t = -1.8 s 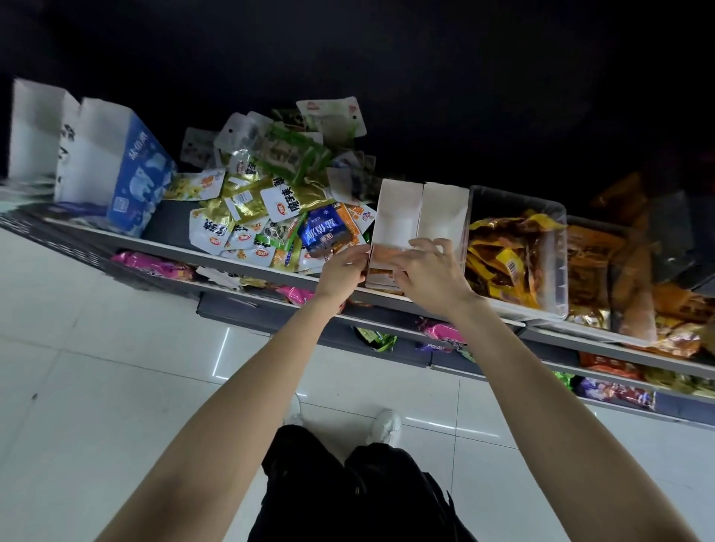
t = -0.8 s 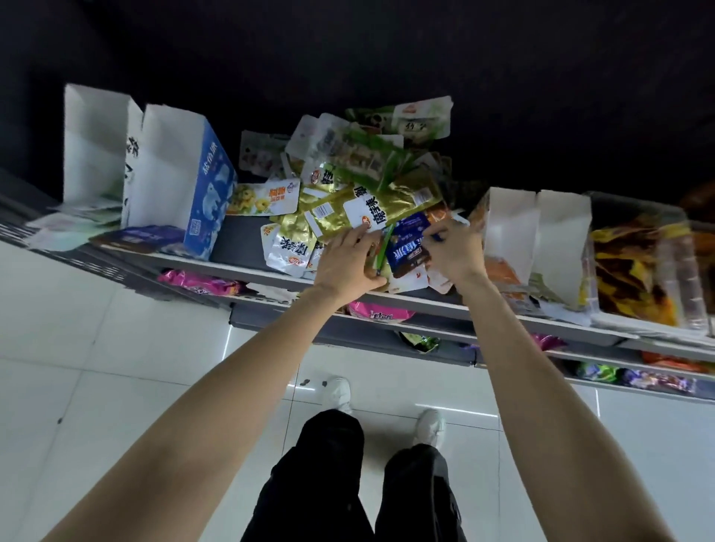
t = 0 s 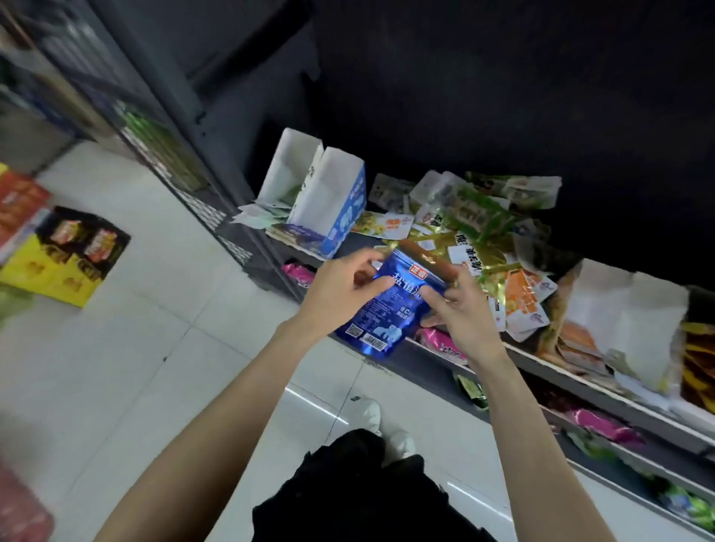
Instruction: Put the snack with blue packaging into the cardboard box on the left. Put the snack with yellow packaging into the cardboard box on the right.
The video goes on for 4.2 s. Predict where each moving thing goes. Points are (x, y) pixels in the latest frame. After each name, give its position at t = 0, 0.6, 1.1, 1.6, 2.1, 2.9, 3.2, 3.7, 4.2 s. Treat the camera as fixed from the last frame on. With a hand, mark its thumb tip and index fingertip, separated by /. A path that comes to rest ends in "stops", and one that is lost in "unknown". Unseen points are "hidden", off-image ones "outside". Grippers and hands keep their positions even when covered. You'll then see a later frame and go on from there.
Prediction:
blue snack packet: (393, 302) (297, 181) (307, 172) (303, 219) (309, 229) stops
gold and white snack packet: (449, 250) (449, 250) (449, 250) (449, 250) (449, 250) (445, 245) (436, 242) (500, 321) outside
left hand: (392, 279)/(386, 257) (272, 206)/(275, 177) (274, 188)/(281, 167) (272, 223)/(278, 208) (271, 191)/(280, 181) (434, 253)/(426, 232) (418, 243)/(415, 237) (447, 324)/(483, 287) (609, 326)/(607, 299)
right hand: (419, 288)/(430, 270) (286, 175)/(303, 170) (326, 169)/(330, 160) (316, 210)/(320, 206) (331, 230)/(329, 218) (452, 296)/(460, 271) (464, 268)/(474, 259) (520, 323)/(536, 309) outside

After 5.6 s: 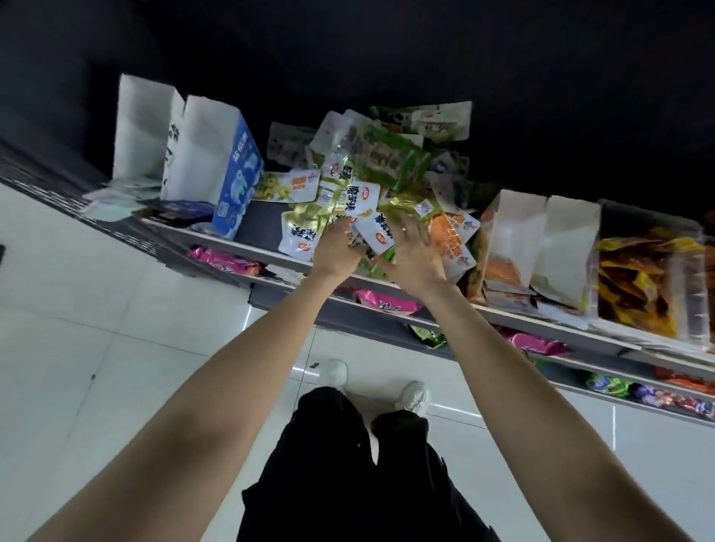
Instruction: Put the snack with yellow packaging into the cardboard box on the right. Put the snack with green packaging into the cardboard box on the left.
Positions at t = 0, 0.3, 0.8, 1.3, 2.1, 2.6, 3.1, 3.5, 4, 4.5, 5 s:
gold and white snack packet: (393, 220) (398, 216) (480, 262) (609, 267) hidden hidden hidden hidden hidden hidden hidden
green panda snack packet: (418, 254) (418, 254) (418, 254) (418, 254) (418, 254) (418, 254) (461, 268) (460, 308) (233, 221) (93, 126) (111, 177)
left hand: (363, 246)/(358, 223) (362, 243)/(369, 223) (447, 272)/(449, 256) (582, 253)/(591, 241) (486, 245)/(485, 239) (388, 249)/(381, 252) (421, 279)/(408, 271) (417, 309)/(419, 287) (175, 233)/(172, 213) (111, 215)/(114, 195) (116, 217)/(124, 202)
right hand: (379, 258)/(391, 214) (397, 258)/(393, 242) (537, 273)/(537, 267) (677, 285)/(668, 287) (554, 280)/(534, 263) (422, 270)/(422, 253) (452, 286)/(465, 267) (459, 301)/(489, 232) (283, 221)/(287, 206) (146, 127)/(152, 112) (135, 168)/(133, 157)

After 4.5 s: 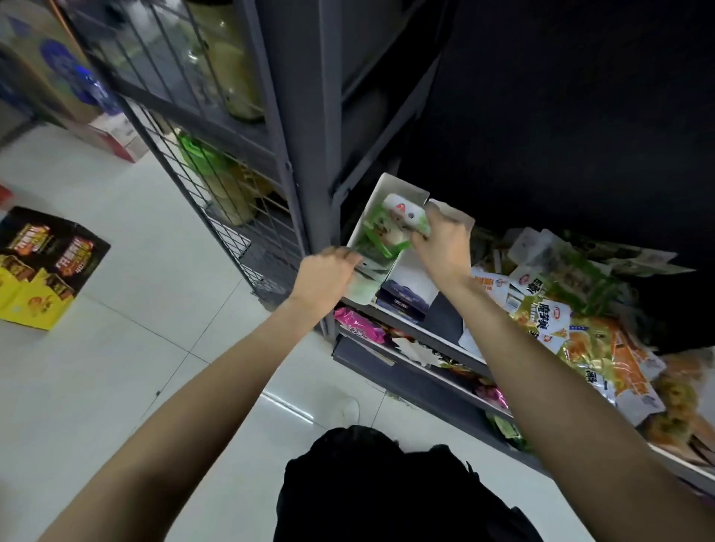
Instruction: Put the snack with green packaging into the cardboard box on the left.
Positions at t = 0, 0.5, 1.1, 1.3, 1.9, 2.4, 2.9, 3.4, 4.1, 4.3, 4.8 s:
green panda snack packet: (392, 227) (366, 261) (361, 268) (359, 270) (359, 270) (359, 270) hidden hidden hidden hidden hidden
green panda snack packet: (570, 274) (570, 274) (570, 274) (570, 274) (566, 271) (495, 283) (400, 228) (383, 243) (375, 249) stops
left hand: (342, 289)/(352, 273) (341, 290)/(356, 280) (396, 279)/(404, 272) (480, 295)/(485, 282) (504, 292)/(494, 271) (461, 300)/(459, 284) (397, 231)/(393, 194) (382, 245)/(386, 208) (379, 272)/(372, 260) (438, 299)/(449, 290) (472, 303)/(483, 274)
right hand: (419, 230)/(424, 217) (380, 254)/(375, 242) (491, 284)/(485, 281) (542, 298)/(537, 288) (570, 302)/(574, 302) (519, 287)/(519, 279) (427, 234)/(425, 227) (421, 261)/(402, 233) (410, 279)/(401, 267) (486, 327)/(478, 314) (490, 345)/(488, 330)

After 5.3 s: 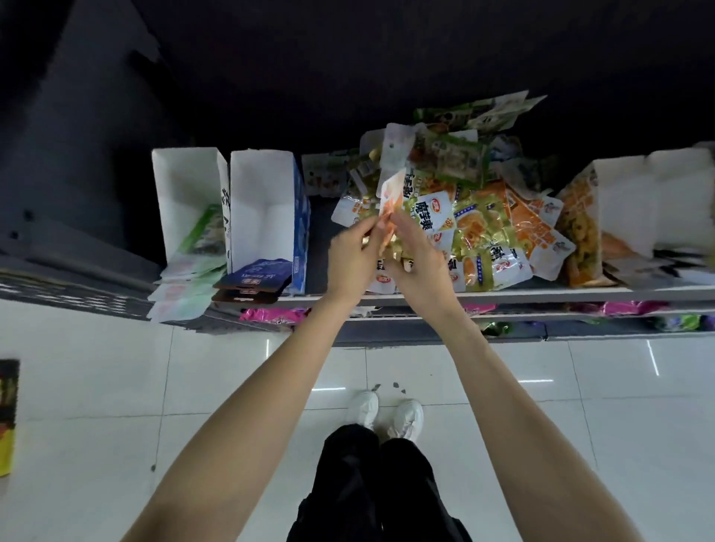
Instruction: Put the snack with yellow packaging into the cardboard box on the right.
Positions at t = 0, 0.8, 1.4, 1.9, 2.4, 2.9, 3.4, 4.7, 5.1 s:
yellow and orange snack packet with white top: (389, 207) (594, 314) (705, 206) (625, 248) stops
gold and white snack packet: (494, 242) (494, 242) (494, 242) (494, 242) (494, 242) (480, 226) (680, 246) hidden hidden
left hand: (382, 220)/(389, 215) (561, 308)/(557, 283) (614, 241)/(587, 230) (618, 243)/(620, 234) (486, 273)/(469, 258) (448, 271)/(438, 250) (648, 241)/(641, 217) (620, 234)/(609, 225) (451, 276)/(429, 252)
right hand: (386, 255)/(391, 212) (656, 328)/(655, 306) outside (647, 270)/(619, 268) (566, 260)/(542, 249) (497, 253)/(511, 247) outside outside (499, 262)/(489, 245)

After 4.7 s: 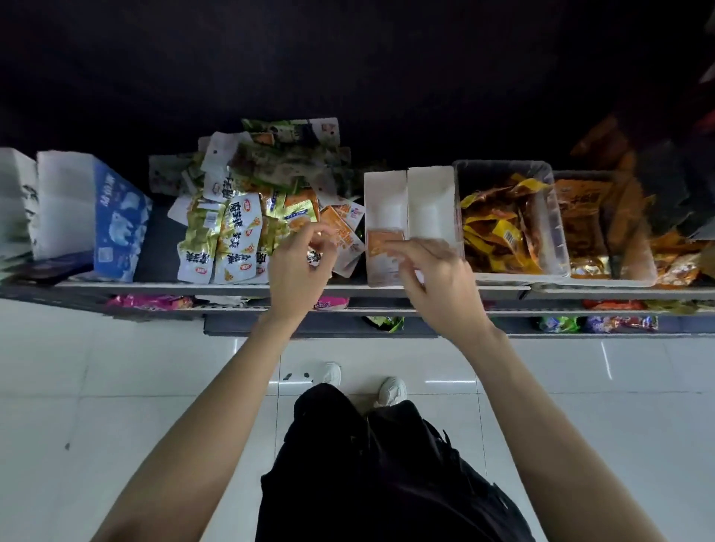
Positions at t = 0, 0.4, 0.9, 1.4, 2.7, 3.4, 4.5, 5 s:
gold and white snack packet: (241, 266) (241, 266) (241, 244) (260, 225) (427, 245) hidden hidden hidden
gold and white snack packet: (299, 218) (299, 218) (299, 218) (299, 218) (299, 218) (299, 218) (477, 234) (430, 241)
left hand: (331, 238)/(332, 230) (256, 270)/(243, 248) (253, 265)/(259, 239) (270, 248)/(276, 203) (378, 244)/(373, 223) (275, 272)/(253, 244) (443, 210)/(458, 203) (426, 239)/(423, 236)
right hand: (407, 258)/(386, 244) (285, 259)/(286, 244) (266, 247)/(285, 230) (301, 216)/(308, 209) (447, 262)/(443, 260) (318, 254)/(332, 239) (497, 233)/(496, 225) (454, 267)/(434, 253)

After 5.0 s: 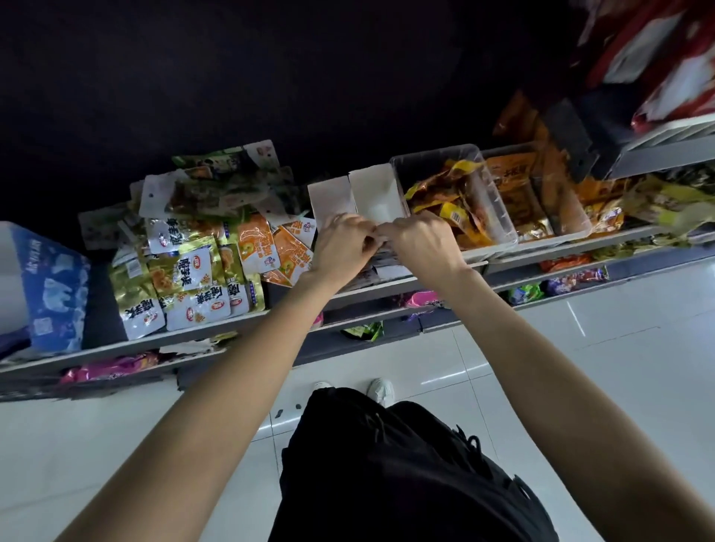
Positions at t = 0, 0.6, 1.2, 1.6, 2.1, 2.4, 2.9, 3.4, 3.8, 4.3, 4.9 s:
gold and white snack packet: (199, 310) (199, 310) (199, 310) (224, 274) (246, 321) (349, 303) (379, 234) (375, 237) (382, 245) stops
gold and white snack packet: (136, 297) (136, 297) (136, 297) (136, 297) (136, 297) (136, 297) (136, 297) (136, 297) (136, 297) (119, 287) (63, 277)
left hand: (380, 236)/(377, 234) (355, 250)/(362, 241) (183, 305)/(171, 282) (173, 297)/(163, 276) (242, 310)/(251, 297) (330, 293)/(341, 279) (361, 230)/(349, 207) (359, 241)/(356, 213) (176, 293)/(166, 284) (174, 315)/(131, 281) (39, 283)/(34, 286)
right hand: (412, 256)/(390, 247) (401, 246)/(385, 234) (213, 295)/(236, 292) (235, 268)/(237, 270) (269, 327)/(274, 315) (379, 304)/(383, 306) (410, 245)/(385, 228) (386, 240)/(382, 233) (250, 294)/(243, 290) (211, 303)/(210, 284) (155, 291)/(153, 261)

